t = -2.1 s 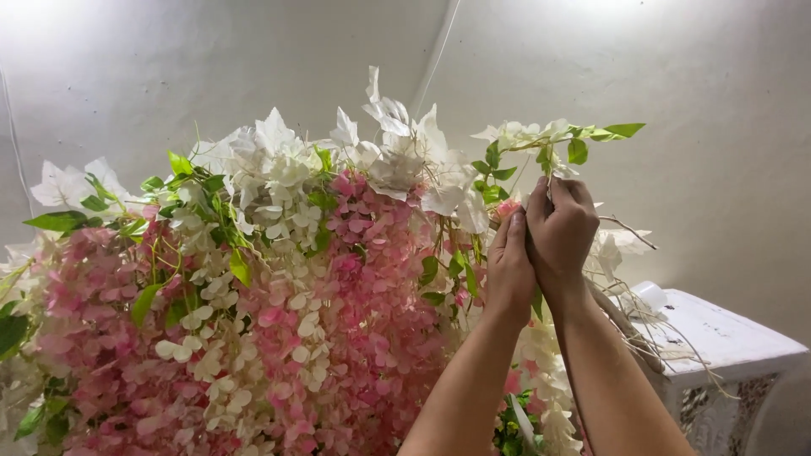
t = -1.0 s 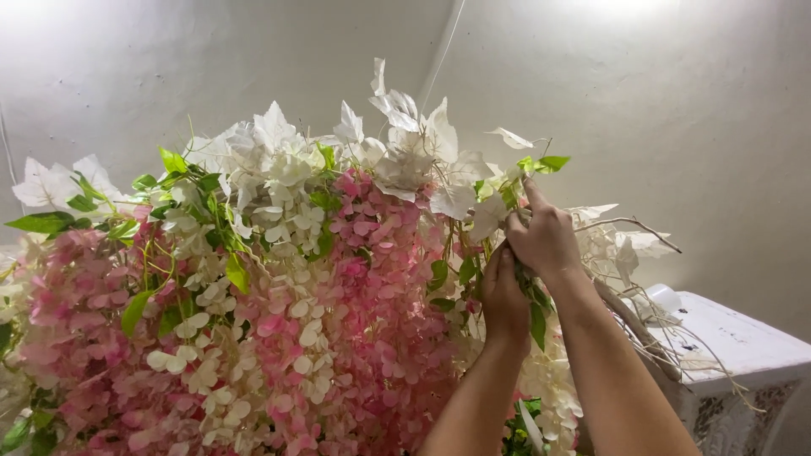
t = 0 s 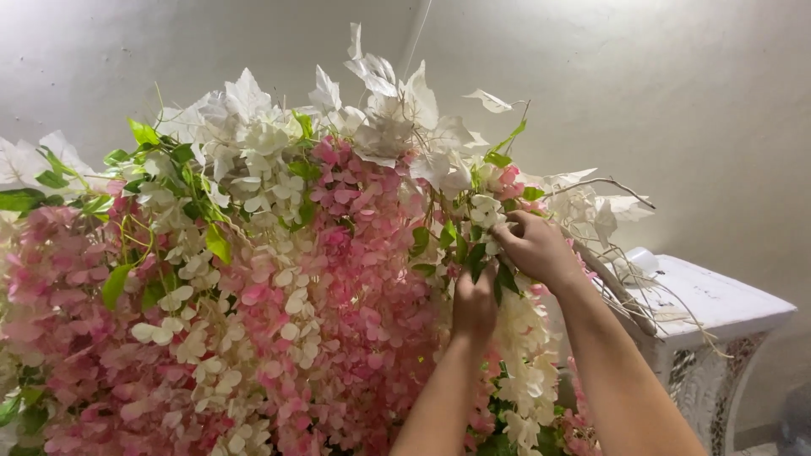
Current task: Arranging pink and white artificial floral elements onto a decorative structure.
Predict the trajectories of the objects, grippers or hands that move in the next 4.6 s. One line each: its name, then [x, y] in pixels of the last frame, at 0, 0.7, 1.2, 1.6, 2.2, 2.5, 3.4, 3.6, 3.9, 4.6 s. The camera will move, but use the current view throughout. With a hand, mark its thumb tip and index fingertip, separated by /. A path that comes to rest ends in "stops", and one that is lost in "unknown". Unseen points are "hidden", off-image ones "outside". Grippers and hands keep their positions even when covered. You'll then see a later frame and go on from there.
left hand: [489, 269]/[486, 258] [498, 327]/[507, 326] [526, 345]/[521, 351] [491, 352]/[501, 353] [441, 374]/[448, 360] [390, 397]/[400, 382] outside outside outside outside
right hand: [497, 230]/[501, 220] [535, 324]/[533, 339] [534, 349]/[527, 358] [531, 369]/[547, 383] [455, 399]/[479, 425] [408, 421]/[433, 430] outside outside outside outside

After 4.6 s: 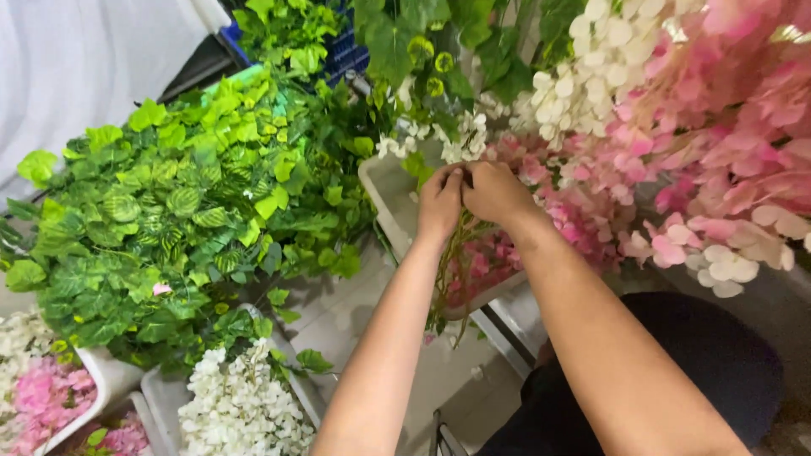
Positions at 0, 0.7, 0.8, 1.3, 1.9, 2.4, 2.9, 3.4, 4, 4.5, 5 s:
white wisteria strand with yellow-green stem: [463, 142] [463, 142] [463, 142] [487, 161] [518, 167] [525, 160] [521, 164] [536, 161] [546, 153] [542, 160] [555, 150]
left hand: [458, 169]/[466, 162] [468, 235]/[458, 241] [465, 234]/[459, 240] [482, 200]/[474, 202] [493, 197]/[487, 205] [500, 187]/[499, 199] [472, 205]/[474, 198] [502, 192]/[502, 198] [500, 196]/[502, 193] [461, 189]/[464, 190] [436, 162]/[437, 163]
right hand: [455, 187]/[463, 174] [473, 226]/[467, 222] [476, 226]/[470, 222] [483, 207]/[482, 206] [505, 229]/[504, 207] [527, 226]/[513, 226] [522, 244]/[517, 248] [502, 229]/[508, 237] [519, 164]/[517, 176] [539, 184]/[536, 179] [576, 179]/[574, 180]

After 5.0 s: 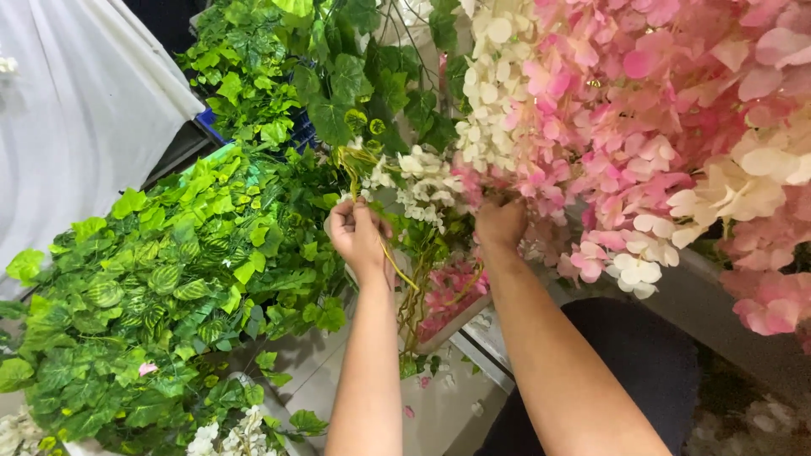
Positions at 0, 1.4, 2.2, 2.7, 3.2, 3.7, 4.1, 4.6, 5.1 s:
white wisteria strand with yellow-green stem: [422, 185] [427, 187] [426, 206] [420, 202] [426, 188] [425, 185] [412, 194] [426, 190] [419, 187]
left hand: [360, 206]/[360, 207] [419, 204]/[427, 215] [410, 220]/[401, 240] [407, 195]/[413, 219] [397, 195]/[402, 181] [420, 201]/[414, 210] [445, 214]/[437, 204] [405, 200]/[404, 199] [380, 186]/[386, 172]
right hand: [496, 202]/[498, 203] [424, 241]/[419, 245] [454, 218]/[455, 208] [445, 218]/[430, 186] [434, 207]/[432, 188] [448, 184]/[434, 198] [430, 198]/[429, 210] [447, 233]/[453, 220] [457, 207]/[455, 225]

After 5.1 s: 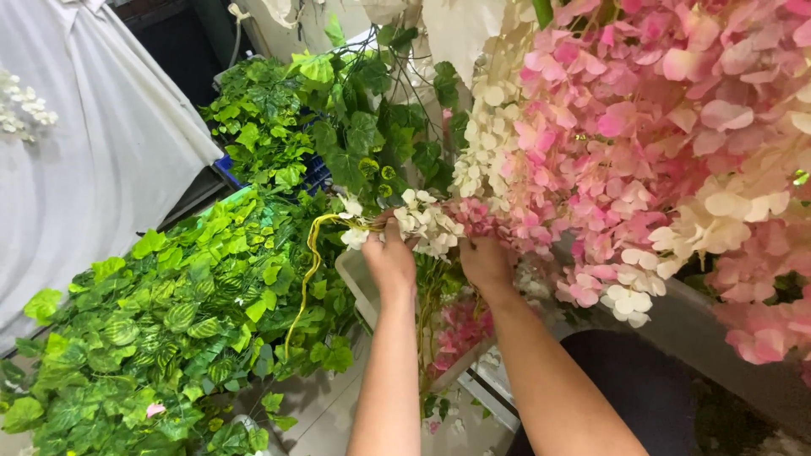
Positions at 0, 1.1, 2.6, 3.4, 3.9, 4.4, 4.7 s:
white wisteria strand with yellow-green stem: [427, 224] [423, 228] [382, 231] [388, 233] [387, 264] [381, 231] [372, 218]
left hand: [392, 223]/[397, 211] [389, 224]/[394, 223] [367, 230]/[393, 227] [377, 245]/[402, 240] [400, 228]/[413, 245] [326, 200]/[357, 221] [332, 179]/[363, 203]
right hand: [462, 243]/[461, 260] [442, 269]/[452, 217] [455, 272]/[472, 226] [449, 245]/[453, 236] [448, 278]/[448, 237] [436, 285]/[457, 268] [439, 270]/[457, 241]

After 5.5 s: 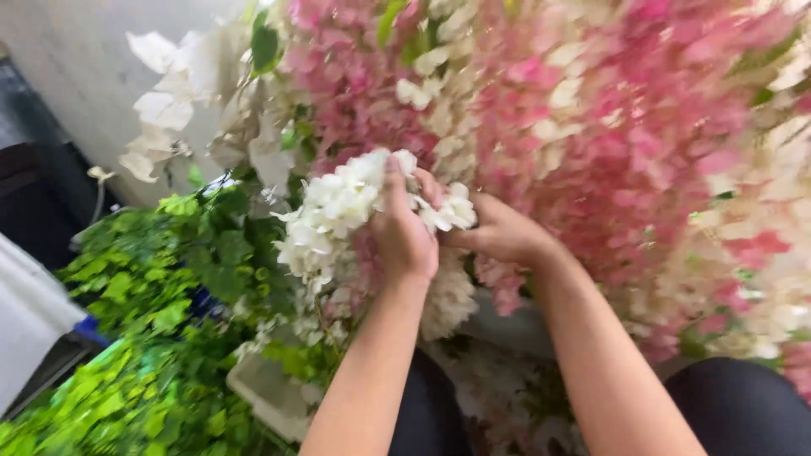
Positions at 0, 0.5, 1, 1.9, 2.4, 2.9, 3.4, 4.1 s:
white wisteria strand with yellow-green stem: [387, 203] [582, 261] [643, 300] [590, 367] [618, 385] [613, 408] [560, 383] [547, 355]
left hand: [388, 155]/[431, 193] [645, 313]/[671, 279] [708, 392]/[677, 380] [620, 316]/[628, 342] [675, 347]/[644, 308] [645, 373]/[643, 357] [625, 297]/[605, 325] [516, 228]/[531, 281]
right hand: [447, 241]/[438, 217] [709, 281]/[631, 255] [619, 286]/[596, 282] [624, 253]/[574, 250] [679, 289]/[630, 289] [738, 373]/[674, 367] [684, 216]/[687, 237] [563, 269]/[553, 282]

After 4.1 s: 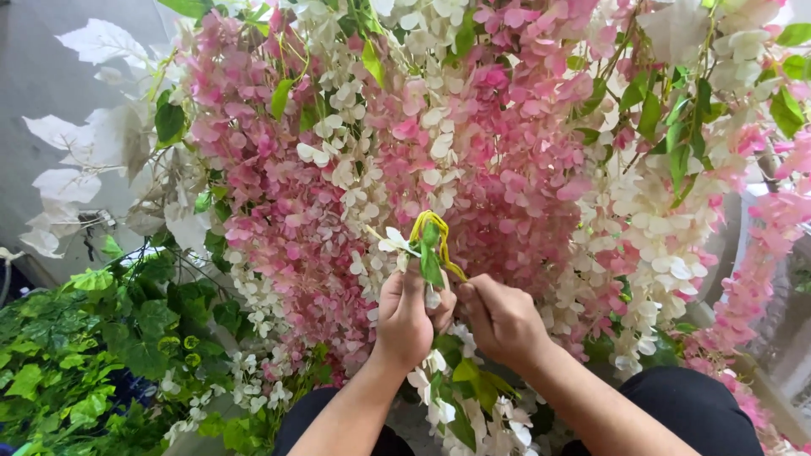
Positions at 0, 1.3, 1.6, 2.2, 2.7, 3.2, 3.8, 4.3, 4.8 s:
white wisteria strand with yellow-green stem: [456, 374] [451, 372] [452, 376] [447, 375] [462, 383] [479, 380] [464, 383] [471, 382] [462, 381]
left hand: [411, 260]/[433, 306] [448, 272]/[454, 263] [455, 271]/[464, 262] [454, 259]/[477, 276] [486, 248]/[501, 254] [489, 262]/[509, 270] [482, 268]/[502, 270] [484, 265]/[502, 271] [475, 263]/[494, 267]
right hand: [465, 292]/[461, 305] [505, 237]/[517, 233] [499, 242]/[507, 237] [503, 242]/[510, 261] [523, 222]/[516, 255] [541, 218]/[551, 250] [542, 212]/[555, 255] [557, 212]/[570, 247] [549, 216]/[552, 260]

